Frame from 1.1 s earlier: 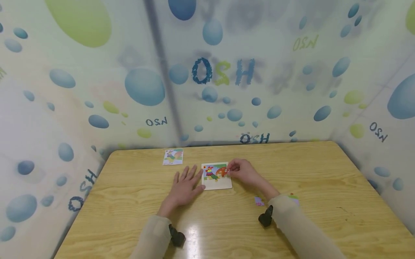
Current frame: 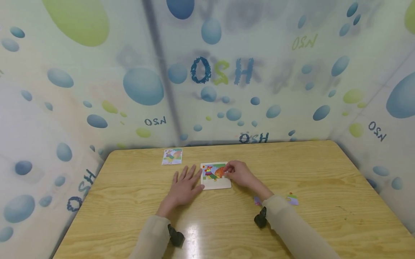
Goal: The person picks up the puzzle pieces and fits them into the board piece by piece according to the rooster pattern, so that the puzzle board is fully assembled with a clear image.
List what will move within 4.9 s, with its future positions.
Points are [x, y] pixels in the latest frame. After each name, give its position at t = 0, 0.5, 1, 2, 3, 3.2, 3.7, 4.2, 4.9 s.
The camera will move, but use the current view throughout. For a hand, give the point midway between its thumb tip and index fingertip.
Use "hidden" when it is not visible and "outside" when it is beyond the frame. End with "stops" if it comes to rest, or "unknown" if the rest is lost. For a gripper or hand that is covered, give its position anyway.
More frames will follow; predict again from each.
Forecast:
lavender puzzle piece: [257, 201] [257, 201] [257, 201] [257, 201] [255, 196] [250, 190] [224, 179] [212, 181] [208, 183]
right hand: [221, 173] [221, 174] [220, 173] [254, 192] [250, 192] [245, 186] [222, 175] [209, 177] [206, 178]

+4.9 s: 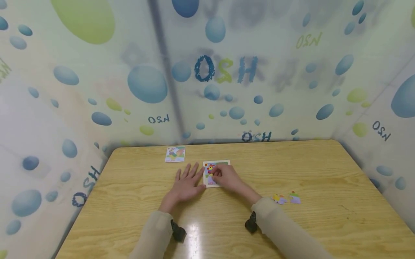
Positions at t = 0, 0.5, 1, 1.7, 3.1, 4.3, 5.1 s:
yellow and lavender puzzle piece: [279, 199] [279, 199] [279, 199] [279, 199] [277, 198] [251, 187] [220, 177]
right hand: [208, 176] [207, 176] [207, 177] [234, 170] [273, 198] [247, 184] [218, 175]

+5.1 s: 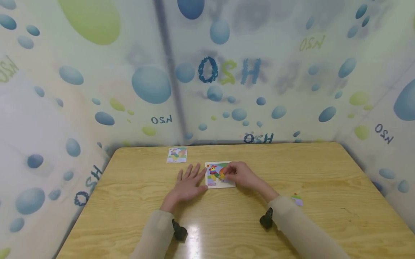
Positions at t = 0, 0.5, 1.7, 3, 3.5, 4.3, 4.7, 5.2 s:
green and lavender puzzle piece: [298, 201] [298, 201] [298, 201] [298, 201] [298, 201] [299, 201] [296, 201] [275, 192]
right hand: [220, 176] [217, 180] [214, 182] [263, 180] [286, 189] [292, 198] [289, 198] [270, 187]

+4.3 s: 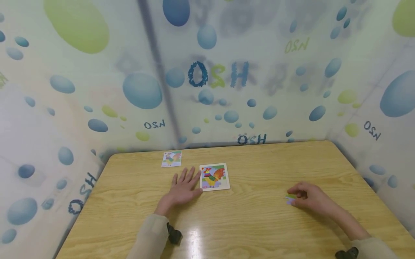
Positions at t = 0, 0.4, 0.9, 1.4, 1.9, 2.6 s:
green and lavender puzzle piece: [291, 200] [288, 200] [267, 192] [240, 182] [226, 182] [223, 182]
right hand: [285, 198] [282, 197] [264, 187] [237, 178] [224, 179] [219, 179]

